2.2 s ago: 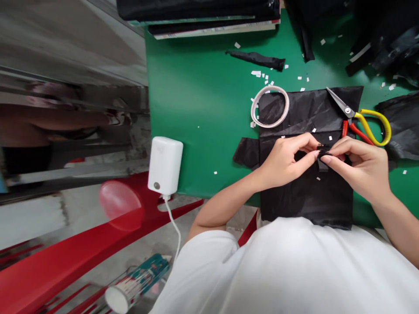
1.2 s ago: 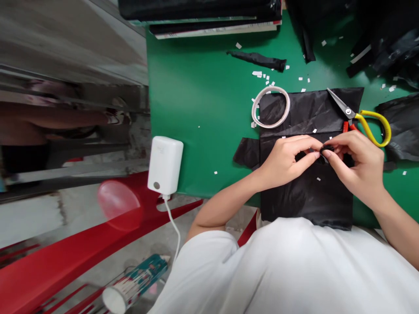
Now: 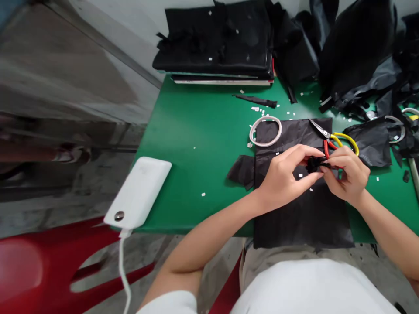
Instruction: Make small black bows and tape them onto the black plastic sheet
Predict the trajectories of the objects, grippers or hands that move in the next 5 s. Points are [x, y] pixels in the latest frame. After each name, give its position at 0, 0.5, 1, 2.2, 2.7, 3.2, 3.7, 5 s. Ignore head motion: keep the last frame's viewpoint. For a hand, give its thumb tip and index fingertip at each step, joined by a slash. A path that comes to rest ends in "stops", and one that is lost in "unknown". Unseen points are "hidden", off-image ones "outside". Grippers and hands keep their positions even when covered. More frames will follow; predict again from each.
white tape roll: [265, 131] [265, 131] [265, 131] [269, 112] [283, 125] [290, 129] [297, 135] [296, 134]
scissors with yellow and red handles: [333, 140] [333, 140] [333, 140] [332, 137] [331, 135] [323, 145] [322, 146] [327, 144]
small black bow: [315, 163] [312, 160] [303, 154] [299, 163] stops
left hand: [322, 173]/[324, 158] [294, 165]/[299, 156] [293, 192]/[297, 180] [278, 127]/[276, 107] [288, 138]/[284, 119] [294, 146]/[289, 128] [300, 156]/[296, 137] [290, 150]/[290, 139]
right hand: [320, 168]/[323, 169] [320, 163]/[318, 167] [309, 156]/[308, 158] [330, 145]/[337, 135] [325, 142]/[334, 137] [315, 153]/[326, 140] [321, 151]/[325, 142] [326, 146]/[330, 142]

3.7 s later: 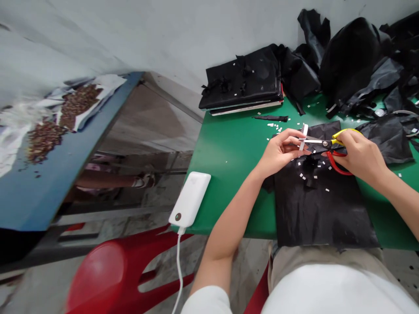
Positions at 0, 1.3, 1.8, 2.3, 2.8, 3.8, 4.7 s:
white tape roll: [304, 138] [302, 137] [284, 140] [275, 143] stops
scissors with yellow and red handles: [331, 146] [334, 143] [335, 138] [341, 139] stops
small black bow: [310, 164] [310, 164] [310, 164] [318, 158] [314, 152] [311, 151] [313, 155]
left hand: [309, 155]/[303, 140] [300, 152]/[299, 143] [285, 145]/[288, 134] [318, 158]/[319, 159] [328, 166]/[322, 165] [319, 158]/[305, 156] [325, 160]/[316, 162]
right hand: [331, 150]/[333, 142] [334, 146]/[339, 141] [338, 145]/[338, 137] [321, 157]/[320, 159] [320, 156]/[319, 160] [318, 158]/[315, 156] [319, 157]/[319, 161]

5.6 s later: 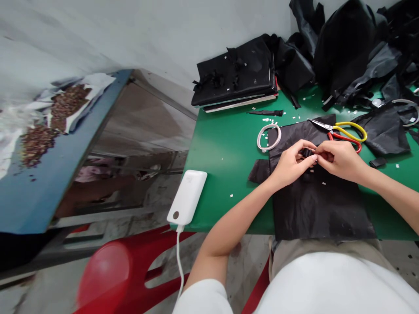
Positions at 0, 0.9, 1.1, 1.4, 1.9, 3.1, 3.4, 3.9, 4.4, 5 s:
small black bow: [310, 154] [314, 155] [314, 155] [313, 157] [315, 157] [316, 161] [316, 161] [317, 159] [316, 159] [312, 150]
left hand: [317, 158]/[315, 148] [316, 159]/[312, 157] [319, 159]/[314, 156] [315, 161]/[316, 159] [323, 162]/[318, 159] [319, 160]/[316, 162] [318, 161]/[317, 162] [318, 160]/[317, 161] [316, 160]/[317, 161] [311, 152]/[310, 153]
right hand: [318, 156]/[318, 160] [318, 153]/[316, 156] [318, 152]/[316, 156] [317, 155]/[314, 157] [318, 151]/[315, 155] [320, 158]/[320, 162] [320, 157]/[320, 163] [320, 155]/[319, 160] [318, 154]/[319, 160] [322, 147]/[320, 148]

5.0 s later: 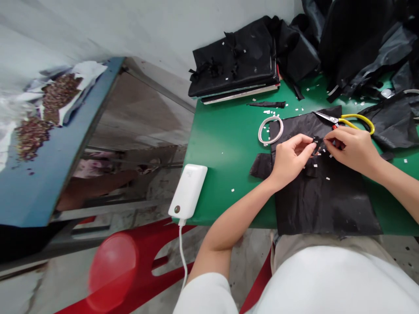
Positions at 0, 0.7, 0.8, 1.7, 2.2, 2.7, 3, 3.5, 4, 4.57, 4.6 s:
small black bow: [316, 144] [306, 134] [306, 134] [315, 149] stops
left hand: [316, 146]/[314, 147] [305, 134]/[304, 134] [306, 134]/[305, 135] [314, 145]/[315, 145] [315, 147]/[316, 145] [316, 148]/[317, 147] [316, 149]/[318, 147] [316, 150]/[320, 147] [309, 153]/[321, 147] [323, 157]/[322, 148] [322, 156]/[322, 149]
right hand: [328, 141]/[325, 142] [309, 175]/[315, 170] [309, 175]/[315, 172] [322, 148]/[315, 150] [320, 149]/[320, 147] [321, 146]/[321, 147] [322, 146]/[322, 148] [323, 147]/[324, 143] [323, 148]/[330, 152] [323, 151]/[323, 157] [323, 152]/[322, 158]

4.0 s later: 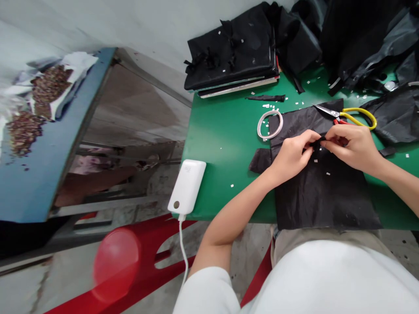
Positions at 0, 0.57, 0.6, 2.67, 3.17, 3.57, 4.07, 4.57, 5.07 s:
small black bow: [319, 142] [320, 142] [319, 142] [306, 135] [308, 137] [311, 138] [315, 144] [323, 156] [326, 158]
small folded black strip: [387, 152] [387, 152] [387, 152] [387, 152] [387, 152] [387, 152] [388, 152] [375, 141] [322, 133]
left hand: [310, 148]/[322, 142] [323, 152]/[322, 142] [323, 151]/[322, 144] [307, 124]/[304, 131] [309, 126]/[305, 131] [312, 129]/[308, 132] [318, 139]/[316, 140] [329, 153]/[326, 153] [324, 154]/[323, 153]
right hand: [324, 143]/[331, 147] [324, 146]/[323, 152] [323, 146]/[322, 153] unknown

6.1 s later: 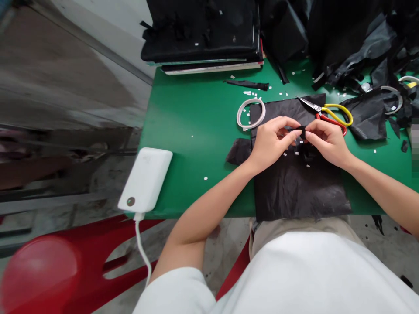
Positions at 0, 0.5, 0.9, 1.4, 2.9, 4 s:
white tape roll: [251, 113] [251, 113] [263, 112] [264, 89] [281, 111] [286, 111]
scissors with yellow and red handles: [325, 113] [325, 113] [325, 113] [325, 113] [318, 116] [314, 122]
left hand: [301, 133]/[299, 128] [298, 130]/[297, 129] [261, 120]/[266, 106] [262, 107]/[271, 91] [283, 122]/[283, 108] [287, 128]/[289, 116]
right hand: [304, 134]/[306, 138] [303, 134]/[307, 140] [304, 134]/[308, 139] [302, 137]/[304, 141] [320, 128]/[328, 118] [317, 127]/[320, 119]

